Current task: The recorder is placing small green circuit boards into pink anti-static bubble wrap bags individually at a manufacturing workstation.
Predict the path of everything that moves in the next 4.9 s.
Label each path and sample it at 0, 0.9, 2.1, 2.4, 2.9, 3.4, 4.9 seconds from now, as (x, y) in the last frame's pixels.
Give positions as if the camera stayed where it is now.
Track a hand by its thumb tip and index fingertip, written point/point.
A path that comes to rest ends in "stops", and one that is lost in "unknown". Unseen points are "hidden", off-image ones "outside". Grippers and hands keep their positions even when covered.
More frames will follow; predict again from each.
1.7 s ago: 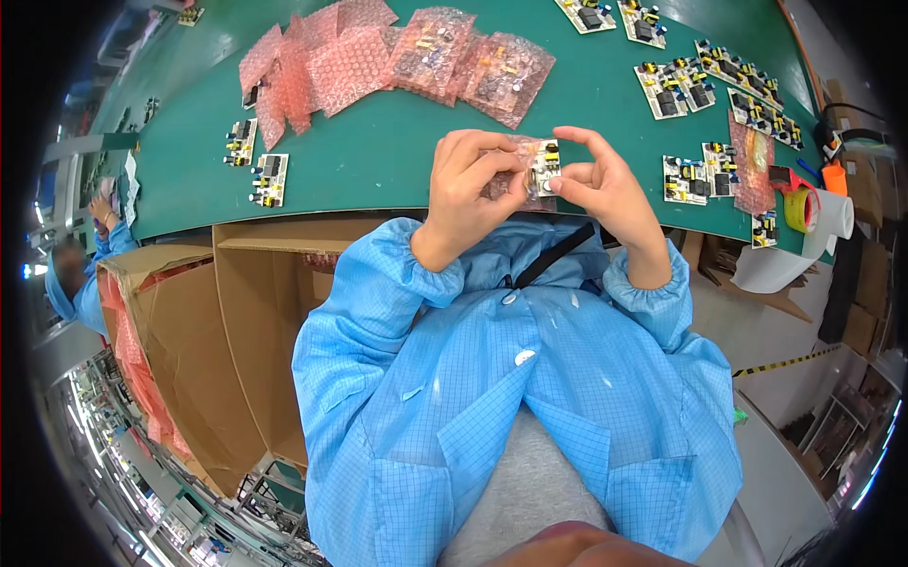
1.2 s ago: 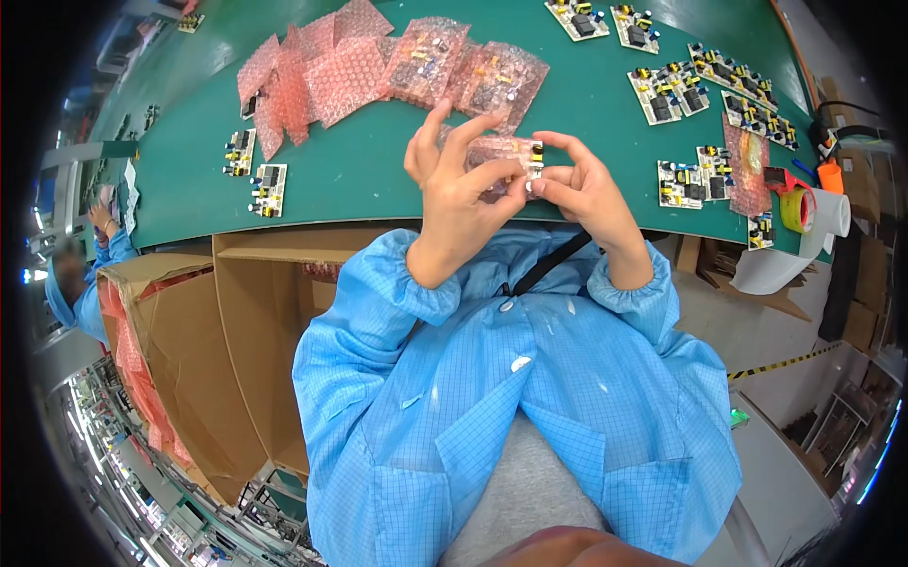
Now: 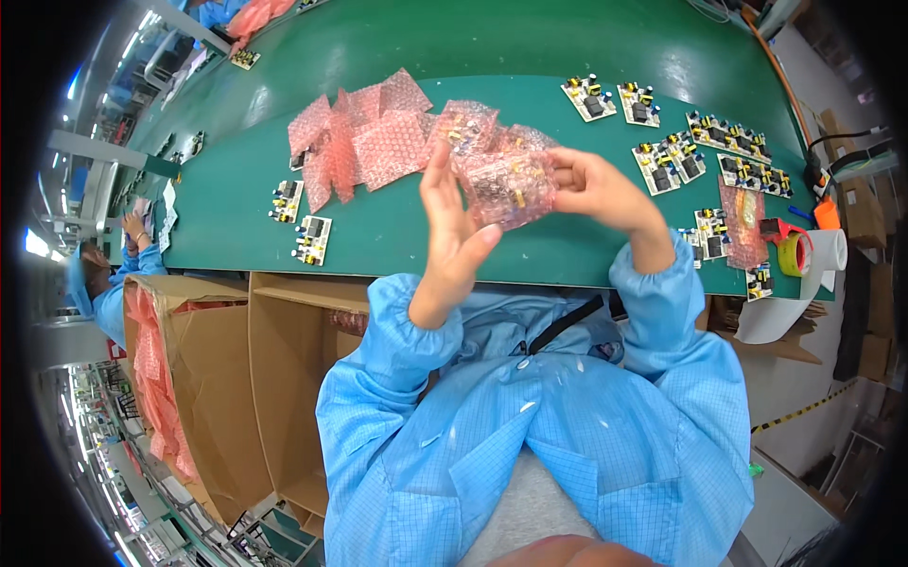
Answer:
circuit board with yellow and black components: (511, 187) (521, 155) stops
pink bubble wrap bag: (508, 189) (521, 157) stops
circuit board with yellow and black components: (589, 98) (583, 104) (592, 234) (580, 243) (554, 234) (535, 246) (500, 235)
pink bubble wrap bag: (390, 147) (385, 147) (477, 229) (473, 229) (481, 234) (485, 233) (494, 236)
left hand: (499, 231)/(440, 138) (393, 178)/(391, 168) (489, 262)/(502, 248) (495, 237)/(494, 230) (496, 237)/(495, 231) (497, 238)/(499, 233) (466, 219)/(445, 188)
right hand: (547, 200)/(525, 161) (582, 126)/(604, 94) (608, 242)/(613, 229) (598, 253)/(604, 220) (572, 253)/(577, 224) (554, 269)/(559, 237) (530, 262)/(536, 213)

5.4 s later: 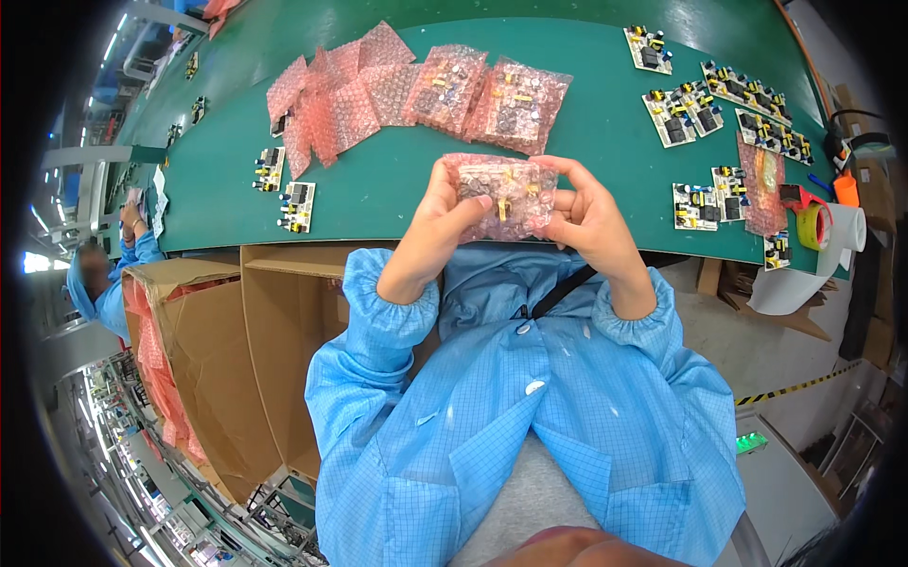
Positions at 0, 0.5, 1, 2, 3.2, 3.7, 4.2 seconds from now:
circuit board with yellow and black components: (504, 197) (515, 81) stops
pink bubble wrap bag: (499, 197) (512, 84) stops
circuit board with yellow and black components: (648, 50) (648, 50) (631, 52) (617, 197) (595, 214) (591, 219) (588, 199)
pink bubble wrap bag: (350, 113) (350, 113) (359, 111) (510, 226) (505, 210) stops
left hand: (485, 191)/(476, 154) (461, 125)/(445, 98) (398, 128)/(393, 121) (474, 247)/(479, 244) (523, 215)/(523, 210) (529, 219)/(530, 212) (521, 215)/(525, 206)
right hand: (535, 219)/(533, 158) (539, 83)/(554, 59) (617, 61)/(654, 48) (628, 171)/(619, 164) (624, 231)/(622, 202) (618, 239)/(617, 202) (611, 225)/(615, 192)

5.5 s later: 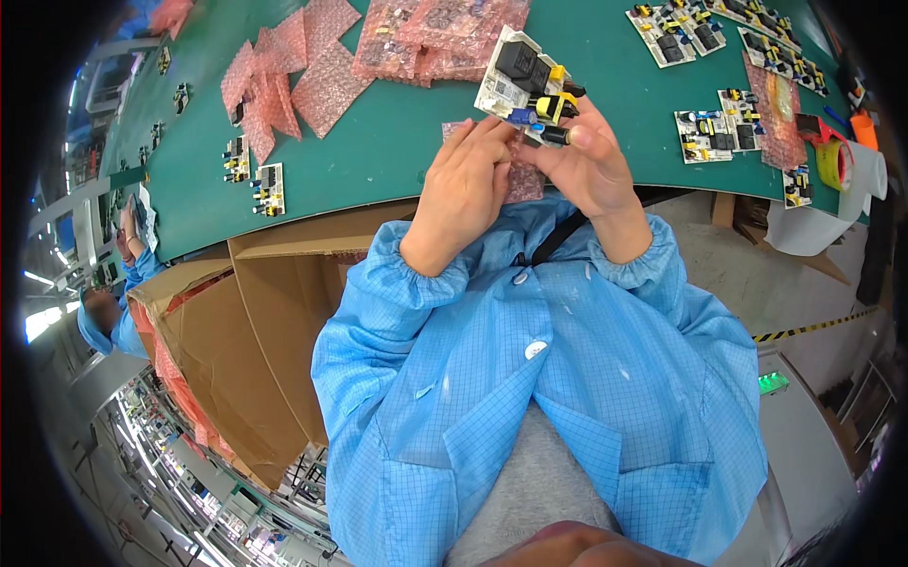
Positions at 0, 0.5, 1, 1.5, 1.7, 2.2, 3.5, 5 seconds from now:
circuit board with yellow and black components: (529, 85) (542, 115) (565, 153) (569, 147) (572, 148) (555, 151) (530, 147) hidden
pink bubble wrap bag: (494, 160) (491, 152) (485, 144) (490, 150) (497, 148) (512, 152) (524, 147) (396, 26)
left hand: (504, 162)/(505, 149) (502, 159)/(503, 141) (491, 151)/(492, 140) (506, 156)/(502, 147) (501, 154)/(497, 145) (517, 158)/(515, 146) (539, 155)/(540, 145) (386, 37)/(352, 30)
right hand: (580, 128)/(536, 78) (594, 144)/(551, 91) (606, 168)/(609, 118) (610, 155)/(619, 118) (613, 153)/(623, 123) (594, 152)/(609, 121) (549, 159)/(564, 132) (455, 46)/outside

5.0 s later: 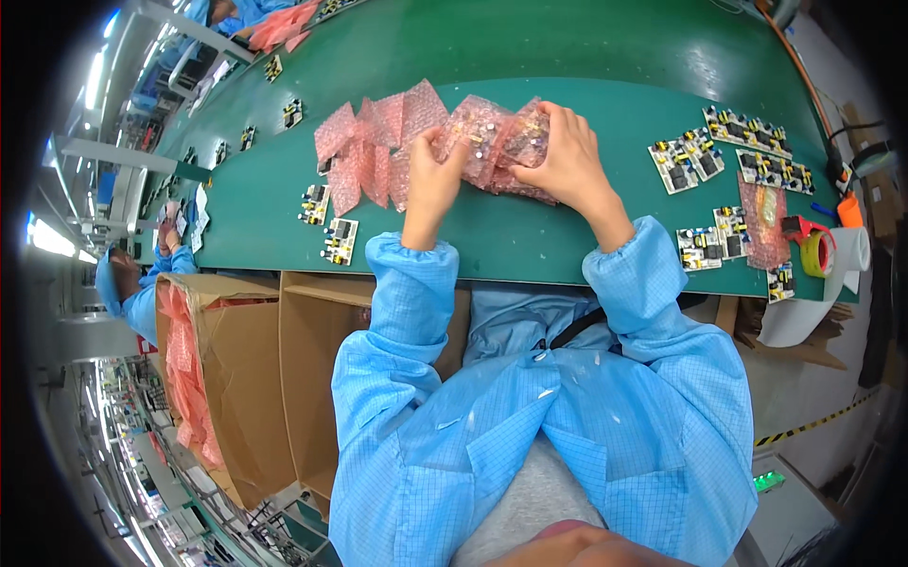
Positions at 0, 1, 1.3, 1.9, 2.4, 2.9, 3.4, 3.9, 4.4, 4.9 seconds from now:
circuit board with yellow and black components: (672, 166) (672, 166) (672, 166) (652, 158) (603, 198) (569, 234) (569, 232) (568, 230) (576, 217) (543, 167)
pink bubble wrap bag: (403, 177) (403, 177) (403, 177) (462, 198) (488, 216) (486, 226) (480, 219) (480, 218) (483, 215) (503, 219)
stack of boards in pink bubble bags: (470, 146) (496, 96) (503, 93) (488, 122) stops
stack of boards in pink bubble bags: (528, 153) (539, 117) (554, 107) (548, 120) stops
left hand: (466, 144)/(439, 130) (513, 123)/(472, 88) (509, 119)/(471, 88) (491, 227)/(491, 204) (503, 252)/(494, 210) (480, 240)/(471, 227) (502, 217)/(498, 209) (500, 222)/(499, 214) (497, 217)/(498, 209) (507, 221)/(507, 211)
right hand: (517, 165)/(546, 103) (523, 146)/(555, 81) (539, 137)/(579, 79) (630, 174)/(684, 151) (596, 224)/(631, 168) (592, 261)/(591, 208) (584, 261)/(591, 215) (586, 248)/(587, 208) (594, 239)/(594, 208) (577, 189)/(554, 176)

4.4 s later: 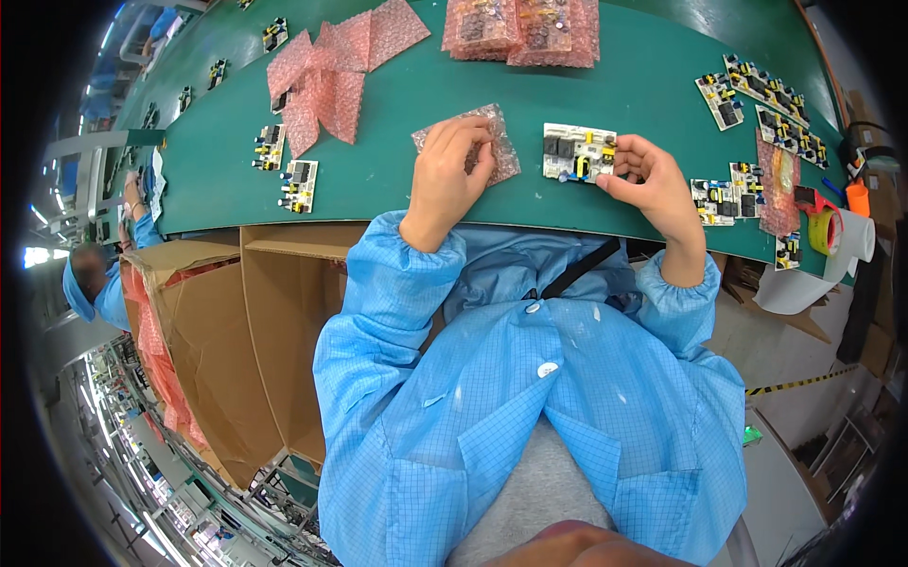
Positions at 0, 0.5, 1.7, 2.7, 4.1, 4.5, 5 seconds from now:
circuit board with yellow and black components: (579, 153) (545, 92) (552, 158) (540, 161) (534, 158) (526, 154) (523, 143)
pink bubble wrap bag: (467, 147) (494, 152) (516, 165) (516, 164) (512, 155) (518, 154) (516, 143)
left hand: (484, 149)/(485, 140) (496, 153)/(497, 143) (515, 161)/(518, 152) (524, 151)/(524, 142) (520, 153)/(523, 146) (526, 156)/(529, 150) (522, 155)/(523, 138)
right hand: (599, 180)/(598, 144) (585, 121)/(556, 104) (580, 164)/(580, 135) (571, 172)/(604, 165) (559, 172)/(590, 173) (548, 168)/(578, 168) (550, 164)/(583, 170)

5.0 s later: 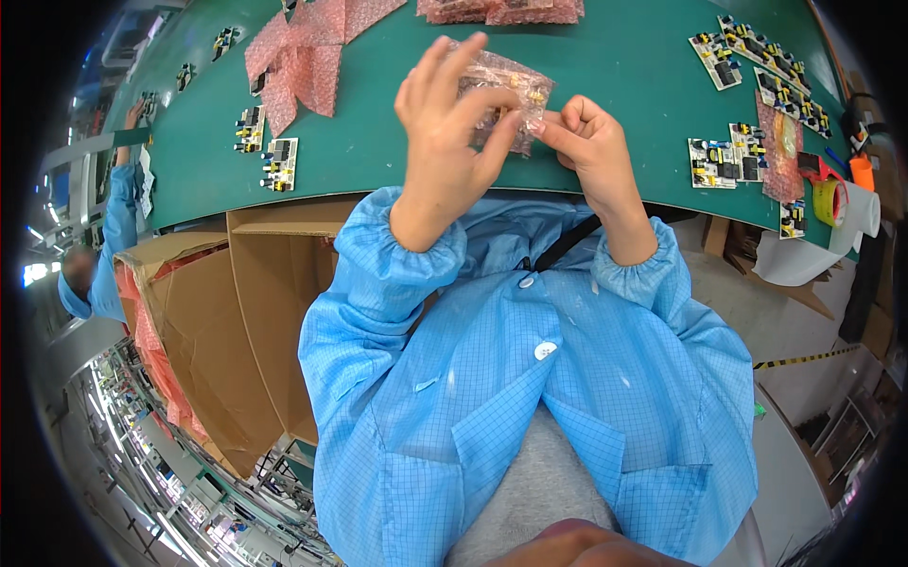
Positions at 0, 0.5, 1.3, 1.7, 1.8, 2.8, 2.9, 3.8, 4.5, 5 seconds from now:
circuit board with yellow and black components: (505, 99) (500, 95) (489, 133) (480, 147) (481, 141) outside outside (400, 0) stops
pink bubble wrap bag: (497, 99) (485, 88) (475, 132) (477, 144) (477, 139) outside outside (397, 0) stops
circuit board with yellow and black components: hidden hidden hidden hidden hidden outside outside outside (519, 87) (527, 101)
pink bubble wrap bag: (318, 79) (318, 79) (318, 79) (318, 79) (318, 79) (318, 79) (318, 79) (318, 79) (318, 79) (425, 125)
left hand: (504, 111)/(503, 93) (473, 144)/(478, 105) (488, 162)/(486, 113) (495, 172)/(502, 129) (496, 169)/(504, 125) (363, 0)/(374, 7) outside/(386, 14) outside (414, 89)/(382, 39) (446, 147)/(440, 125)
right hand: (536, 122)/(572, 127) (545, 125)/(578, 136) (535, 164)/(568, 159) (522, 176)/(538, 145) (523, 175)/(529, 134) (557, 84)/(559, 70) (557, 97)/(559, 86) (560, 99)/(565, 86) (543, 104)/(540, 87) (552, 128)/(556, 104)

